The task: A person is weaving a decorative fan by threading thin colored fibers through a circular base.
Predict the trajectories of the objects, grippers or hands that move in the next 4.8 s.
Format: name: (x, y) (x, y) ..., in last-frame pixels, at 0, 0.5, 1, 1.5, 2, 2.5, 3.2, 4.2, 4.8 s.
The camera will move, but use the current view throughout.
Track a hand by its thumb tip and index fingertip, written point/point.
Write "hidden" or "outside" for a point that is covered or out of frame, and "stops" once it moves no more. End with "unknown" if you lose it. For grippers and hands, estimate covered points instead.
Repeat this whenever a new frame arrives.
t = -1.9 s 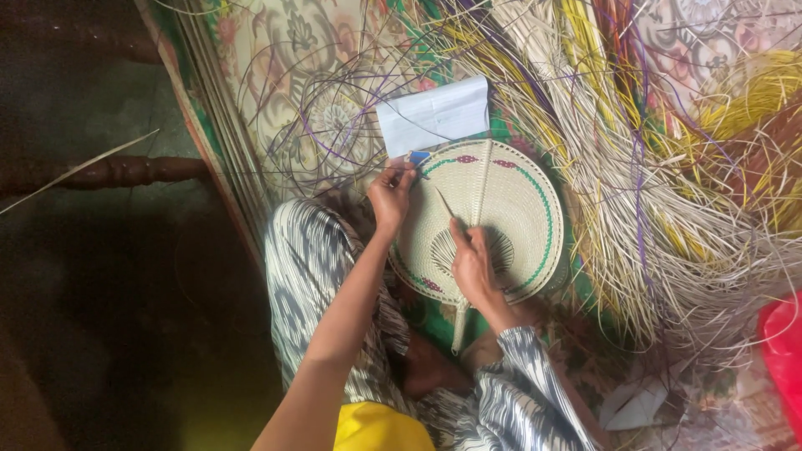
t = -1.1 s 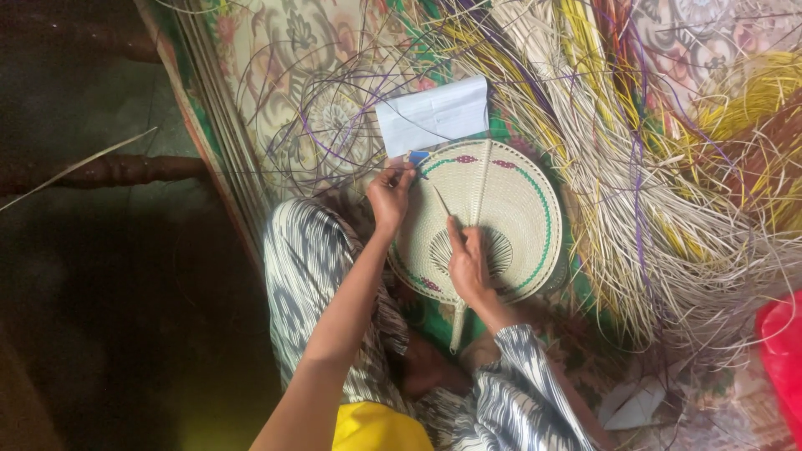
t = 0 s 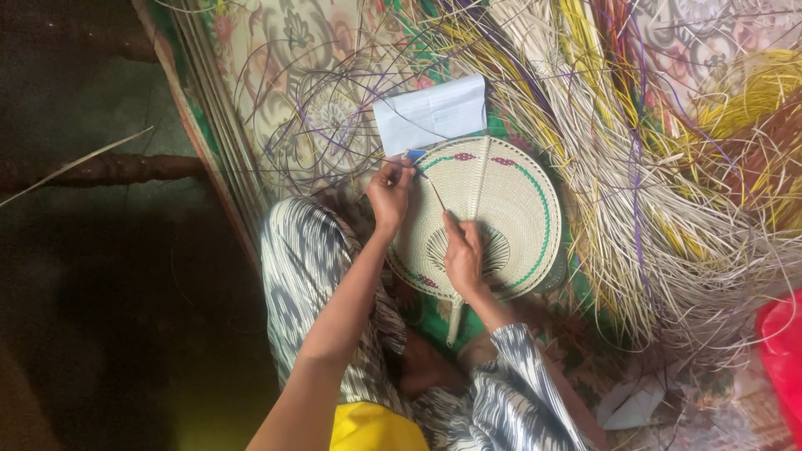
thin purple fiber strand: (356, 152) (355, 152) (355, 153) (361, 139) (389, 113) (416, 110) (400, 105) (407, 107) (431, 104)
left hand: (415, 172)/(410, 172) (415, 172)/(410, 172) (414, 174)/(409, 176) (420, 169)/(416, 170) (424, 166)/(421, 158) stops
right hand: (448, 234)/(442, 211) (450, 230)/(446, 212) (456, 231)/(448, 214) (458, 228)/(450, 210) (458, 235)/(452, 210) (461, 241)/(454, 216) (454, 244)/(448, 220) (446, 236)/(451, 224) (448, 234)/(453, 226)

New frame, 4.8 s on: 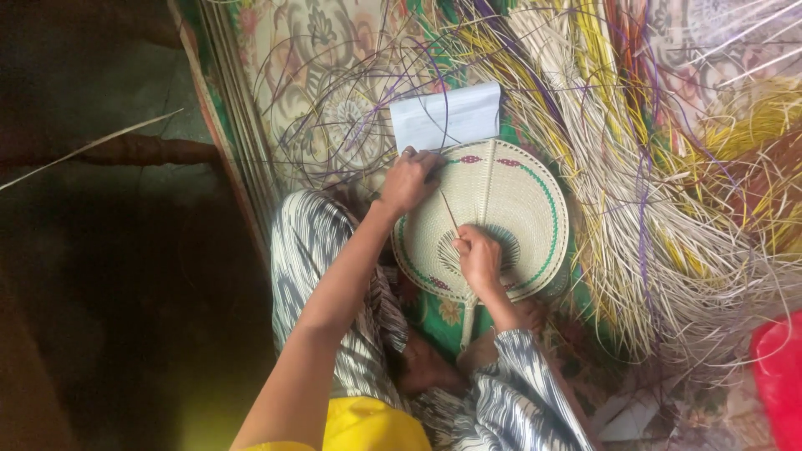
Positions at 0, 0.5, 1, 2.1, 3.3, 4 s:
thin purple fiber strand: (446, 115) (412, 120) (406, 123) (425, 120) (395, 123) (385, 134)
left hand: (434, 185)/(438, 165) (433, 169)/(426, 167) (431, 174)/(427, 171) (429, 176)/(426, 173) (436, 190)/(424, 176) (435, 184)/(431, 179)

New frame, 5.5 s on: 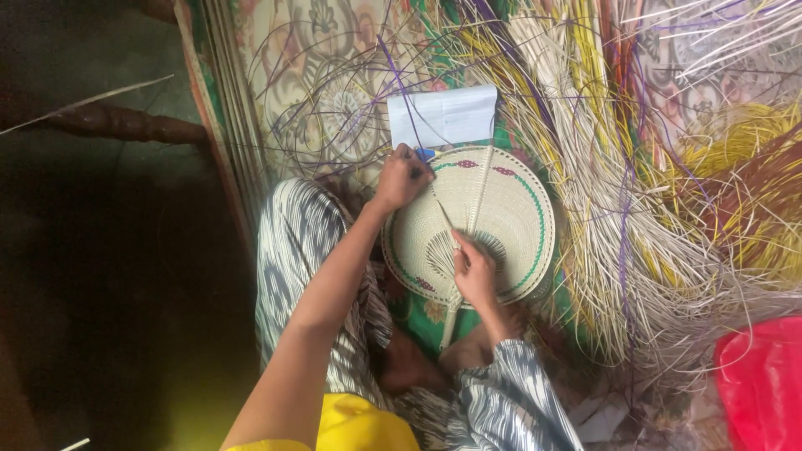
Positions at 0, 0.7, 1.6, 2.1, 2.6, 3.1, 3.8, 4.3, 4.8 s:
thin purple fiber strand: (407, 106) (408, 108) (410, 110) (399, 116) (404, 115) (389, 119) (396, 118) (404, 117) (404, 109)

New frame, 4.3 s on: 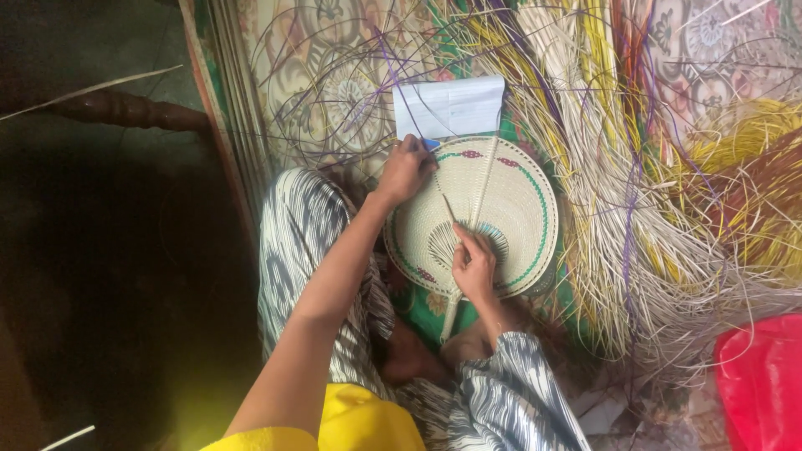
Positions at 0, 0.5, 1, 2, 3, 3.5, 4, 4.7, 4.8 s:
thin purple fiber strand: (407, 108) (408, 99) (410, 96) (412, 100) (405, 111) (427, 106) (424, 102) (438, 112) (431, 111)

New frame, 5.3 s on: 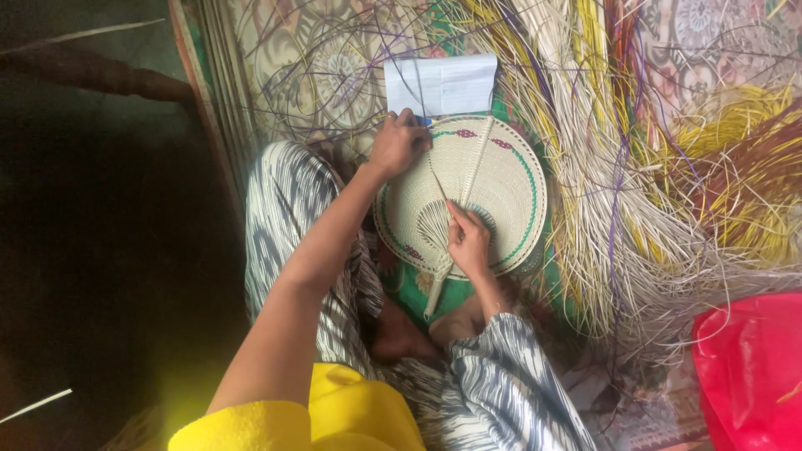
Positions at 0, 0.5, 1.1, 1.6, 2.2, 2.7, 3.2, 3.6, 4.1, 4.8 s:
thin purple fiber strand: (420, 85) (416, 80) (413, 79) (420, 82) (419, 82) (418, 80) (433, 86) (423, 85) (443, 84) (448, 80)
left hand: (428, 147)/(425, 144) (426, 148)/(424, 145) (427, 148)/(423, 145) (428, 149)/(425, 146) (428, 152)/(426, 146) (433, 164)/(426, 143) (431, 148)/(427, 144) stops

